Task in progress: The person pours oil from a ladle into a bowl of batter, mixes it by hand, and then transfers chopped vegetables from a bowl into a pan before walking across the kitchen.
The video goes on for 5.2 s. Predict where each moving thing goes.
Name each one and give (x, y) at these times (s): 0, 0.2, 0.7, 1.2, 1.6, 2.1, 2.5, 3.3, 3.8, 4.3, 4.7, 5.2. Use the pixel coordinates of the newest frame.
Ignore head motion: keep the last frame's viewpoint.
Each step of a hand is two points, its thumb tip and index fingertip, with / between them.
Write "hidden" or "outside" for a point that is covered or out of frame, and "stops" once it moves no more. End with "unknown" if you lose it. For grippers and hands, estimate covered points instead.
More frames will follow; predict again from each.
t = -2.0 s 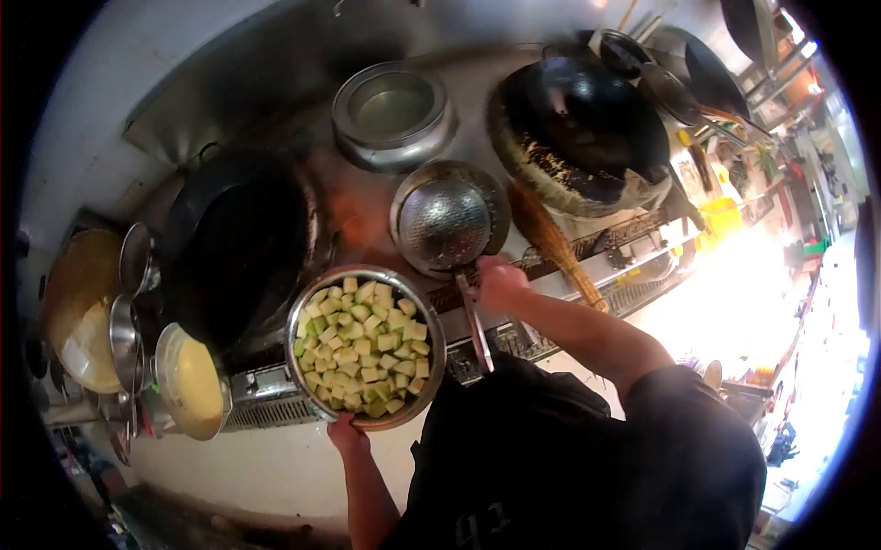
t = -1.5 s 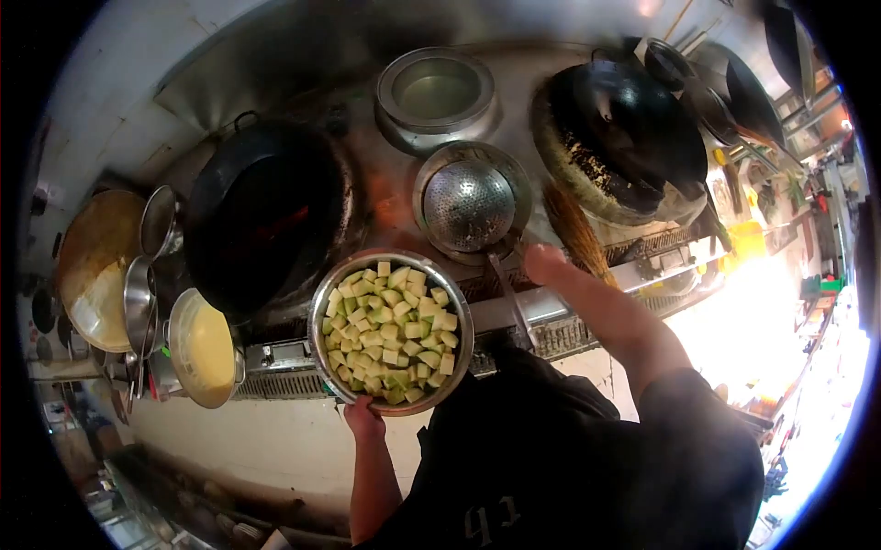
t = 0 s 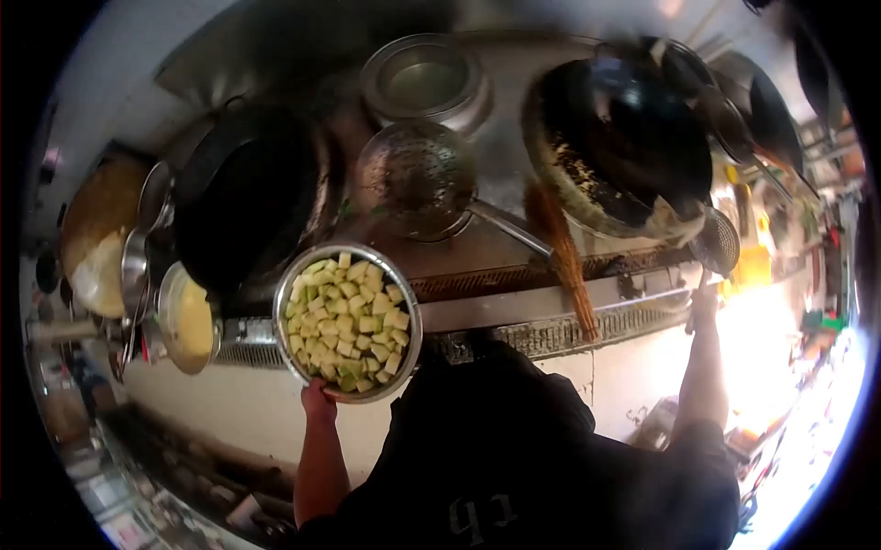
large stainless steel bowl: (347, 323) (347, 323) (349, 321) (351, 320) (349, 320) (346, 321) (341, 323) (446, 261) (476, 239) (484, 227) (467, 205) (425, 170)
pile of chopped green vegetable cubes: (347, 323) (348, 323) (354, 319) (364, 315) (365, 318) (367, 317) (365, 314) (477, 235) (492, 220) (476, 206) (451, 196) (422, 192)
left hand: (321, 382)/(320, 377) (321, 380)/(319, 371) (321, 380)/(317, 374) (321, 380)/(320, 373) (320, 380)/(321, 373) (321, 379)/(318, 376) (319, 382)/(316, 373) (392, 302)/(396, 289) (421, 275)/(425, 272) (424, 265)/(429, 264) (422, 247)/(429, 252) (439, 233)/(445, 240)
right hand: (693, 302)/(702, 285) (692, 295)/(696, 294) (517, 240)/(512, 221) (535, 229)/(526, 209) (386, 236)/(384, 222) (478, 260)/(476, 251) (385, 277)/(399, 272) (538, 220)/(537, 216) (558, 200)/(559, 197) (569, 182)/(568, 173) (531, 134)/(535, 136) (396, 98)/(407, 97)

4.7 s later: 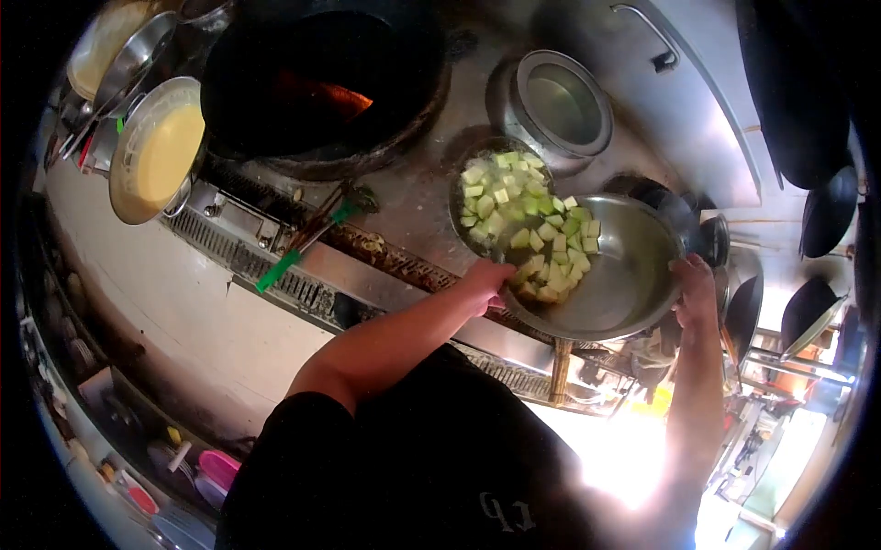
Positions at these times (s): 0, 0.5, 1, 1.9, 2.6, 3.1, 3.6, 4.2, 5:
large stainless steel bowl: (592, 267) (600, 223) (607, 246) (534, 220) (528, 98) (608, 70) (588, 108) (588, 97) (568, 111)
pile of chopped green vegetable cubes: (527, 224) (512, 204) (518, 207) stops
left hand: (514, 266)/(516, 273) (530, 261)/(532, 271) (542, 284)/(540, 292) (458, 249)/(456, 243) (450, 104)/(451, 88) (601, 46)/(586, 42) (536, 79)/(532, 73) (534, 73)/(522, 58) (517, 87)/(521, 76)
right hand: (676, 261)/(677, 264) (670, 182)/(677, 191) (680, 192)/(686, 204) (502, 253)/(505, 234) (544, 287)/(542, 283) (567, 312)/(562, 309) (617, 277)/(609, 276) (552, 209)/(556, 199) (522, 174)/(510, 171)

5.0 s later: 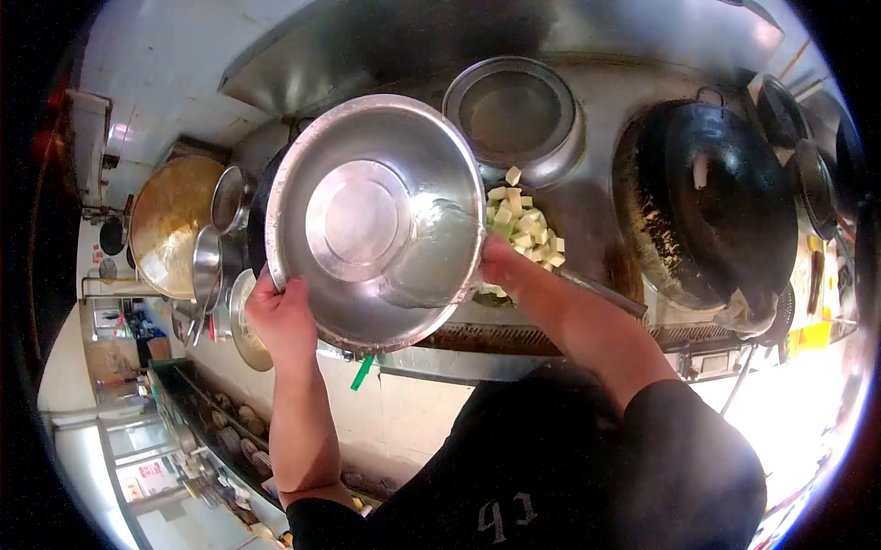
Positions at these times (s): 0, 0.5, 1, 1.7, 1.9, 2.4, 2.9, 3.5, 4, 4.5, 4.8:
large stainless steel bowl: (376, 223) (382, 227) (385, 265) (375, 361) (385, 421) outside outside hidden hidden hidden hidden
left hand: (298, 280)/(300, 266) (325, 317)/(317, 334) (339, 378)/(322, 402) (356, 401)/(358, 397) (369, 447)/(369, 451) outside outside outside (384, 456)/(386, 452) (456, 375)/(451, 370) (479, 321)/(473, 314)
right hand: (467, 235)/(456, 239) (475, 236)/(476, 240) (490, 227)/(493, 231) (525, 238)/(518, 236) (544, 209)/(544, 217) (398, 313)/(397, 310) (352, 353)/(355, 352) (533, 226)/(526, 224) (500, 266)/(503, 255) (509, 167)/(506, 156) (544, 241)/(546, 219)

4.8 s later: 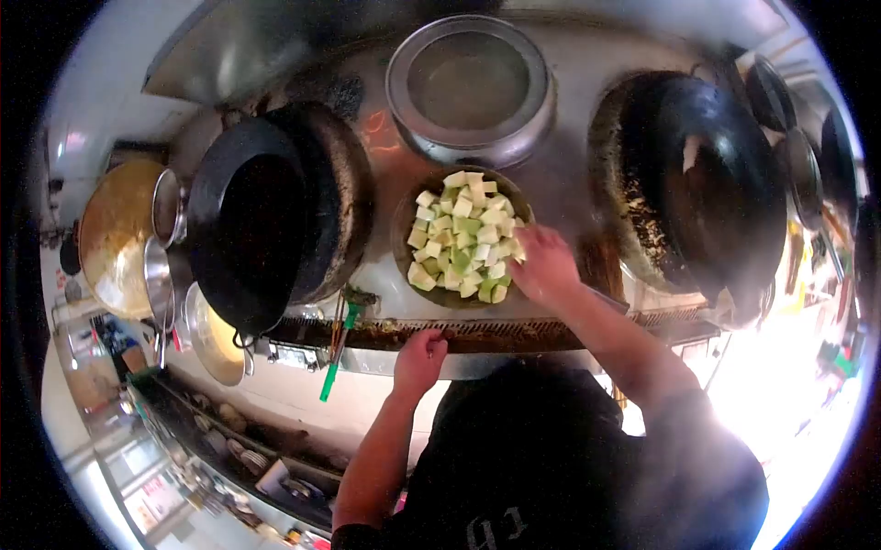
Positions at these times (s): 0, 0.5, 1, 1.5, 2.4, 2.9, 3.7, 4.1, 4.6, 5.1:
large long-handled metal strainer: (463, 238) (466, 244) (388, 124) (472, 243) (470, 260) stops
pile of chopped green vegetable cubes: (465, 236) (472, 241) (406, 126) (478, 241) (473, 257) (476, 254) (471, 255) (473, 255) (469, 257) (479, 259)
left hand: (445, 344)/(437, 335) (427, 322)/(419, 315) (412, 370)/(407, 362) (411, 376)/(405, 367) (479, 295)/(453, 246) (473, 265)/(461, 240) (450, 255)/(458, 248) (452, 257)/(452, 263) (446, 262)/(451, 264) (449, 257)/(436, 234)
right hand: (512, 259)/(514, 232) (569, 295)/(574, 279) (625, 233)/(620, 182) (568, 312)/(578, 292) (494, 265)/(508, 234) (478, 251)/(488, 232) (468, 243)/(463, 241) (472, 247)/(471, 252) (469, 250)/(465, 253) (507, 232)/(504, 231)

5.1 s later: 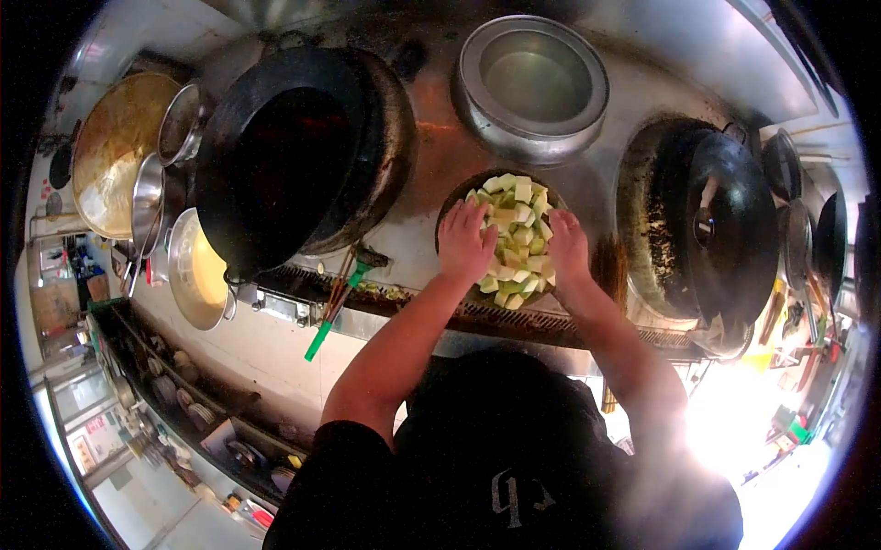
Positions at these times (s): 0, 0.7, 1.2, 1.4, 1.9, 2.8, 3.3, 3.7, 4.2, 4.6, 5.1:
left hand: (490, 228)/(482, 203) (510, 183)/(503, 177) (516, 176)/(512, 172) (510, 176)/(506, 178) (511, 192)/(501, 201) (514, 279)/(500, 224) (505, 291)/(507, 234) (507, 290)/(507, 232) (509, 286)/(509, 233) (515, 304)/(506, 248) (508, 288)/(504, 226)
right hand: (553, 217)/(546, 216) (523, 182)/(531, 184) (527, 177)/(522, 175) (528, 181)/(520, 179) (526, 201)/(515, 209) (544, 280)/(561, 237) (532, 292)/(540, 243) (526, 277)/(535, 237) (518, 292)/(529, 246) (543, 290)/(539, 252) (527, 256)/(545, 230)

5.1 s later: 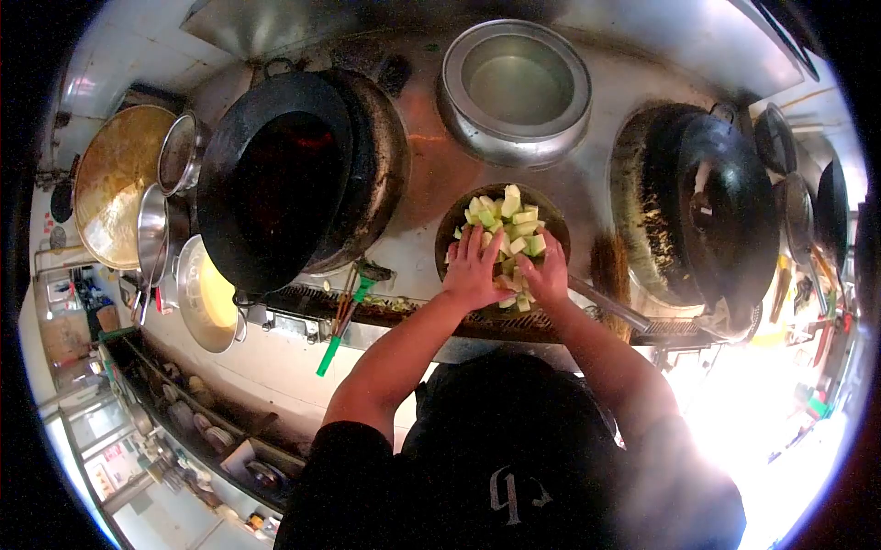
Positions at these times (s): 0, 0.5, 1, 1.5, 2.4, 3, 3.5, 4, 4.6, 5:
pile of chopped green vegetable cubes: (502, 245) (501, 245) (502, 243) (497, 250) (491, 267) stops
single pale green vegetable piece: hidden hidden hidden hidden hidden hidden hidden hidden (526, 238) (494, 335)
left hand: (509, 291)/(498, 230) (510, 285)/(497, 230) (507, 281)/(497, 238) (480, 295)/(467, 263) (380, 424)/(375, 420) (362, 430)/(358, 429) (389, 438)/(385, 437) stops
right hand: (524, 258)/(539, 230) (516, 247)/(533, 225) (518, 264)/(517, 241) (504, 251)/(512, 239) (616, 159)/(618, 173) (540, 250)/(532, 230) (536, 247)/(527, 234) (542, 261)/(538, 243) (531, 239)/(527, 236) (538, 315)/(483, 308)

